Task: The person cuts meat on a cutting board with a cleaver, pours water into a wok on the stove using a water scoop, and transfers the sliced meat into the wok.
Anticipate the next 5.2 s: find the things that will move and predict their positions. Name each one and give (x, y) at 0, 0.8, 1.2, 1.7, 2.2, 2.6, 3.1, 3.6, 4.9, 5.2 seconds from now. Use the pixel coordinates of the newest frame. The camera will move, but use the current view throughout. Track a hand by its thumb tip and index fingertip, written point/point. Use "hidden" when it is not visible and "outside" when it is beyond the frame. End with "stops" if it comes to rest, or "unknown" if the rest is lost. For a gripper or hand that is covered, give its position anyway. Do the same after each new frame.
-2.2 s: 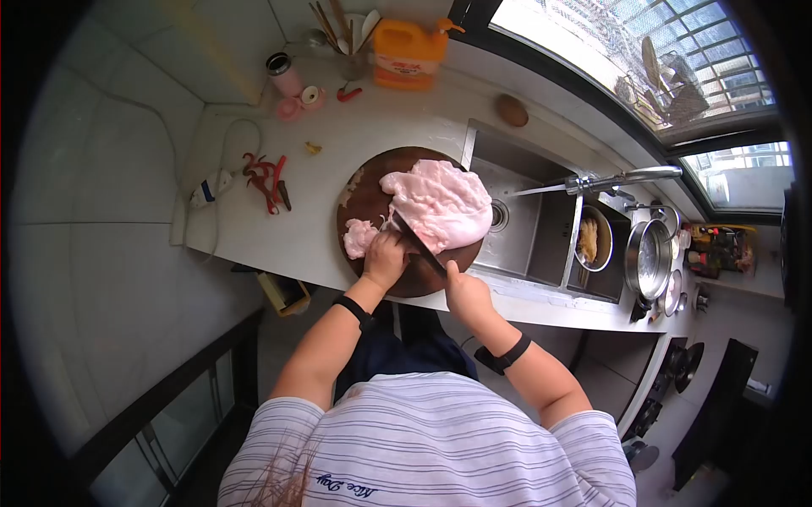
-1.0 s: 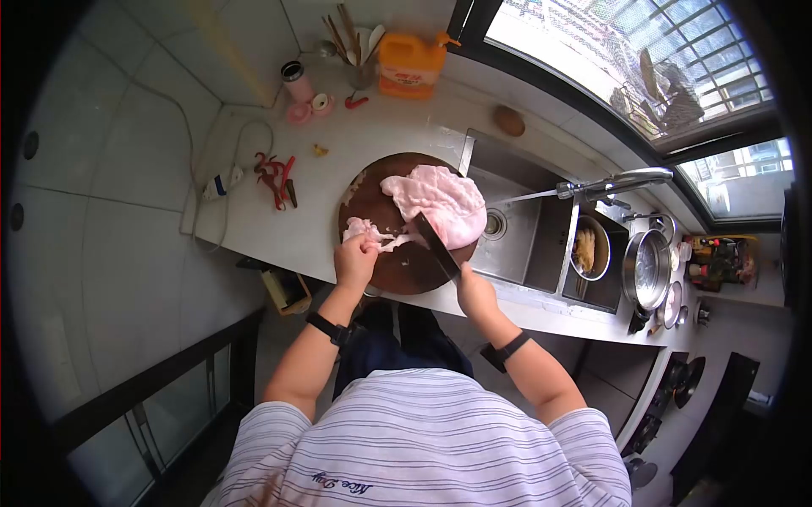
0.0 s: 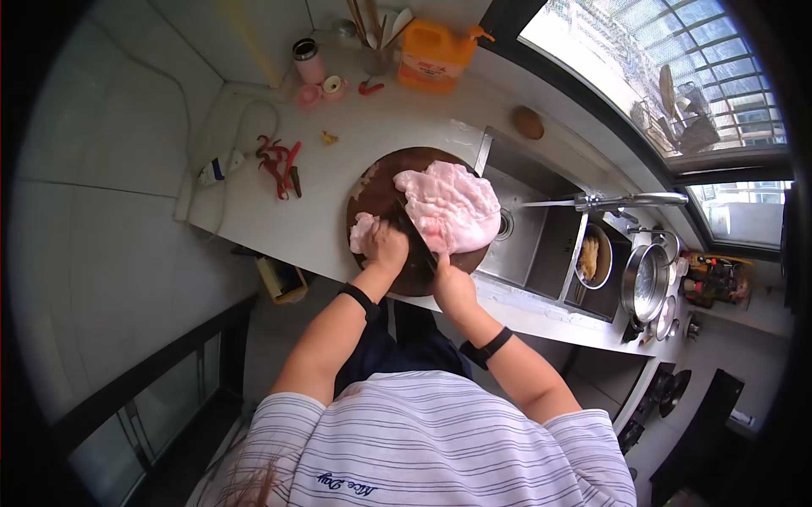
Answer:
cleaver: (421, 238) (387, 238) (465, 260) (673, 346) (692, 350) (679, 383) (686, 364) (699, 392) (683, 395) (680, 393)
bunch of cut meat pieces: (363, 232) (370, 230) (446, 247) (671, 333) (689, 330) (662, 317) stops
left hand: (396, 233)/(394, 232) (387, 241)/(377, 220) (468, 272)/(473, 253) (672, 357)/(682, 355) (692, 335)/(694, 333) (681, 314)/(682, 307) (663, 359)/(661, 353) (671, 412)/(672, 409) (659, 421)/(658, 419) (651, 422)/(649, 423)
right hand: (442, 274)/(446, 265) (389, 283)/(393, 282) (452, 315)/(453, 312) (645, 368)/(645, 363) (678, 356)/(678, 355) (670, 394)/(669, 395) (673, 382)/(674, 377) (691, 409)/(693, 404) (669, 414)/(669, 415) (692, 460)/(694, 468)

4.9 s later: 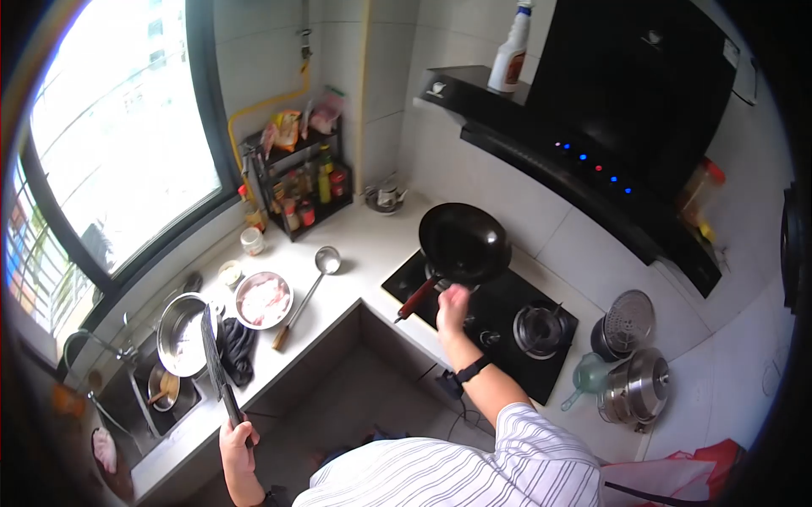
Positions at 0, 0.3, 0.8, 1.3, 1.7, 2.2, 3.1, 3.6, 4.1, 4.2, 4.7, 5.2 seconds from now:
cleaver: (214, 359) (190, 376) (210, 356) (213, 364) (187, 415) (144, 490) (92, 457) (94, 451) (84, 437) (83, 436) (99, 460) (85, 451)
left hand: (245, 425)/(242, 423) (231, 441)/(230, 446) (234, 426)/(241, 432) (242, 433)/(239, 431) (229, 468)/(227, 466) outside unknown
right hand: (443, 291)/(449, 289) (590, 207)/(617, 192) (603, 209)/(628, 192) (415, 292)/(396, 301) (426, 313)/(429, 318) (175, 506)/(173, 500) (98, 461)/(96, 454) (102, 463)/(101, 457) (91, 450)/(92, 446) (91, 447)/(91, 444) (105, 468)/(104, 465) (91, 456)/(92, 453)

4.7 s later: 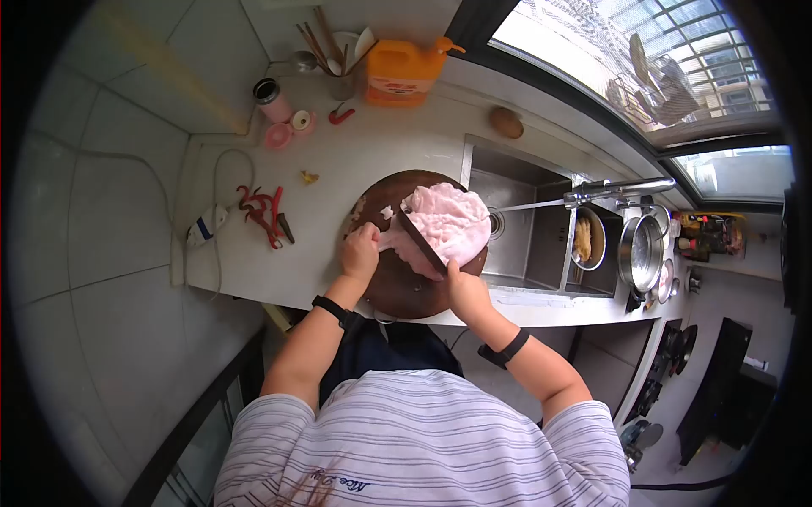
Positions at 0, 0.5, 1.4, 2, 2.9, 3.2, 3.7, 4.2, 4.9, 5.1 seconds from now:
cleaver: (421, 242) (360, 185) (347, 220) (431, 255) (448, 249) (417, 255) (356, 232) (433, 247) (367, 233) (402, 265)
large slab of pale pink meat: (447, 227) (421, 209) (445, 228) stops
small strip of pink meat: (388, 238) (374, 249) (370, 258) (366, 266) (387, 281) (380, 271) (388, 290) (398, 271) (391, 276) (392, 273)
left hand: (371, 235)/(373, 237) (365, 254)/(365, 255) (398, 285)/(391, 286) (341, 271)/(351, 263) (378, 284)/(389, 261) (375, 282)/(368, 275) (391, 278)/(384, 282) (389, 277)/(386, 273) (401, 276)/(404, 272) (380, 277)/(377, 277)
right hand: (451, 279)/(453, 271) (390, 214)/(395, 207) (391, 254)/(390, 241) (456, 286)/(463, 277) (470, 284)/(478, 275) (446, 290)/(452, 279) (390, 264)/(394, 256) (457, 282)/(463, 274) (404, 267)/(408, 256) (440, 290)/(440, 279)

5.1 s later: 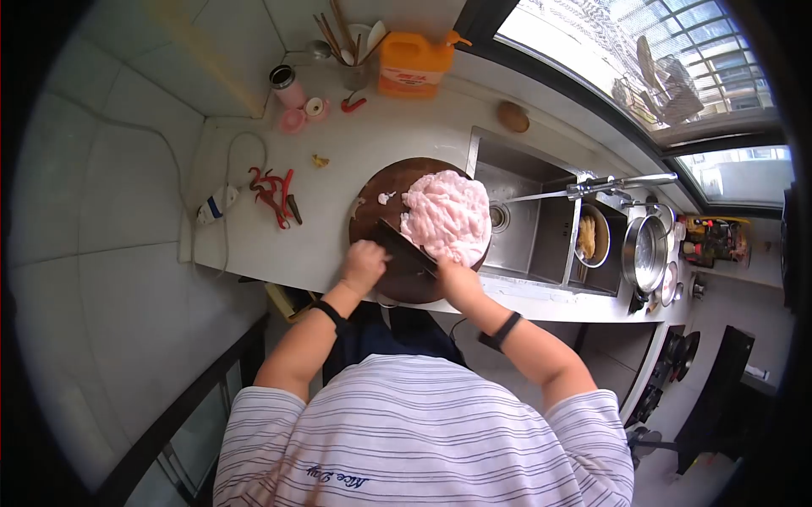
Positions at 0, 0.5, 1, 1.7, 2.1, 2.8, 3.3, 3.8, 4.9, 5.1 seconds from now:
cleaver: (406, 248) (416, 243) (360, 212) (490, 272) (535, 314) (570, 439) (568, 451) (555, 465) (609, 387) (574, 372)
small strip of pink meat: (395, 256) (396, 247) (403, 245) (413, 241) (400, 249) (604, 334) (677, 364) hidden hidden hidden
left hand: (384, 259)/(381, 258) (397, 259)/(393, 251) (404, 267)/(401, 262) (418, 249)/(414, 238) (398, 255)/(396, 241) (486, 285)/(485, 285) (683, 361)/(683, 358) (673, 399)/(672, 396) (465, 429)/(467, 426) (408, 440)/(407, 436)
right hand: (442, 274)/(443, 264) (447, 278)/(451, 269) (397, 249)/(401, 240) (495, 308)/(504, 304) (526, 344)/(533, 342) (552, 454)/(553, 454) (556, 460)/(552, 460) (547, 469)/(542, 468) (604, 404)/(610, 394) (573, 393)/(578, 382)

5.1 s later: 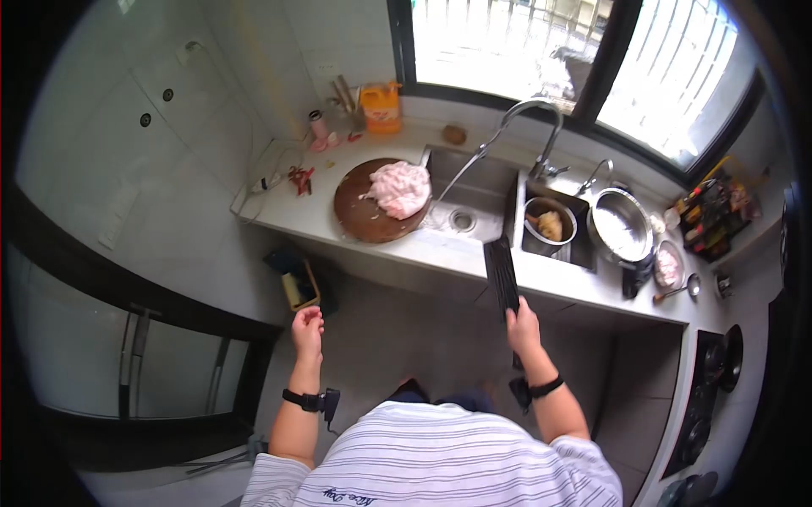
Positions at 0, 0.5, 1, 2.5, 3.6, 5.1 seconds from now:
cleaver: (501, 276) (439, 205) hidden (370, 179) (360, 167) (358, 177)
large slab of pale pink meat: (398, 189) (398, 189) (398, 189) (387, 180) (396, 184) (370, 180)
left hand: (319, 317)/(318, 308) (308, 237)/(307, 234) unknown
right hand: (512, 309)/(518, 300) (458, 227)/(463, 224) unknown

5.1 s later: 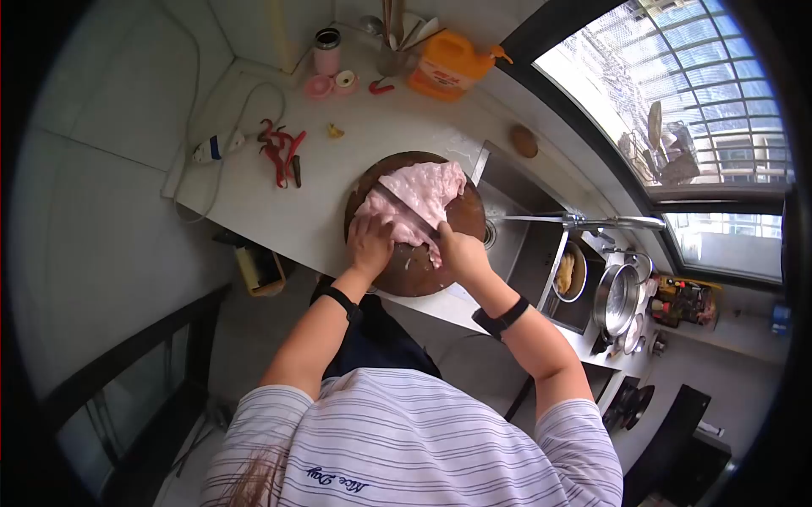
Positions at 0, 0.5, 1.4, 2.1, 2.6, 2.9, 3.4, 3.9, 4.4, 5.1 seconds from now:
cleaver: (406, 212) (382, 223) (407, 189) (377, 212) (378, 195) (420, 204) (376, 216) (438, 240) (452, 233) (377, 202)
large slab of pale pink meat: (414, 203) (412, 199) (432, 199) (426, 203) (429, 201) (424, 211) (425, 207) (434, 194) stops
small piece of pink meat: hidden hidden hidden hidden (383, 247) (382, 246) (352, 240) (324, 234) (399, 239) (397, 220)
left hand: (389, 239)/(391, 222) (385, 243)/(390, 234) (402, 243)/(398, 232) (385, 236)/(381, 232) (372, 248)/(366, 245) (377, 248)/(365, 238) (396, 252)/(389, 250) (324, 231)/(320, 231) (389, 246)/(384, 243) (400, 252)/(403, 243)
right hand: (445, 250)/(448, 236) (413, 258)/(419, 238) (429, 225)/(437, 216) (411, 246)/(413, 237) (408, 221)/(414, 214) (437, 241)/(444, 232) (410, 258)/(413, 248) (453, 274)/(460, 269) (464, 273)/(473, 267) (410, 246)/(415, 235)

